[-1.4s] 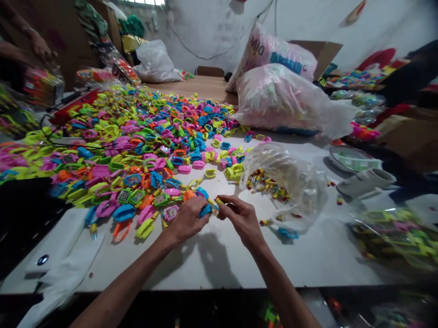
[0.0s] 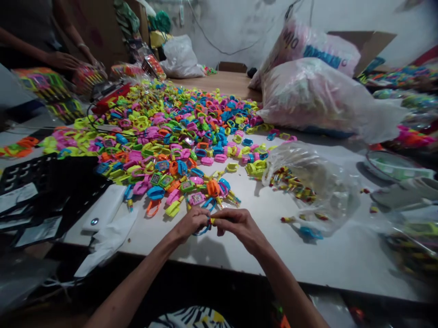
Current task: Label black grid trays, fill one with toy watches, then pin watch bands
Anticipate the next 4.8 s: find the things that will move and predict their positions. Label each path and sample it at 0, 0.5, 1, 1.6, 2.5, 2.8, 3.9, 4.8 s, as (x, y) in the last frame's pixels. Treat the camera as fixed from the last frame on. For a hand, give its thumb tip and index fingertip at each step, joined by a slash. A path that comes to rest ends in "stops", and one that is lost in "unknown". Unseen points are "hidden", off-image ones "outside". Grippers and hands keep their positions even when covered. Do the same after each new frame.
blue toy watch: (203, 227) (199, 231) (207, 186) stops
blue toy watch: hidden hidden hidden hidden hidden hidden (187, 212) (185, 224)
small yellow pin: hidden hidden hidden (187, 204) (204, 204) (201, 199) (195, 211) (189, 217)
left hand: (205, 224)/(206, 226) (207, 226)/(204, 229) (179, 211)/(174, 190) (40, 198)/(25, 183) (79, 183)/(71, 173) (182, 185)/(186, 173) (191, 213)/(191, 211) (192, 222)/(189, 222)
right hand: (215, 219)/(210, 217) (210, 224)/(206, 226) (191, 208)/(192, 210) (181, 205)/(188, 207) (198, 205)/(201, 200) (198, 201)/(199, 200) (193, 211)/(194, 210) (192, 214)/(198, 230)

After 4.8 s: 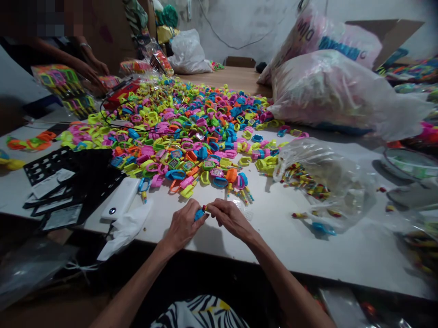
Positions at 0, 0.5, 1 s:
blue toy watch: (200, 215) (203, 205) (205, 198)
small yellow pin: (205, 209) (208, 225) (210, 208)
left hand: (206, 214)/(202, 214) (209, 231)/(204, 227) (94, 172)/(75, 162)
right hand: (208, 205)/(213, 221) (205, 223)/(219, 233) (205, 208)/(209, 211)

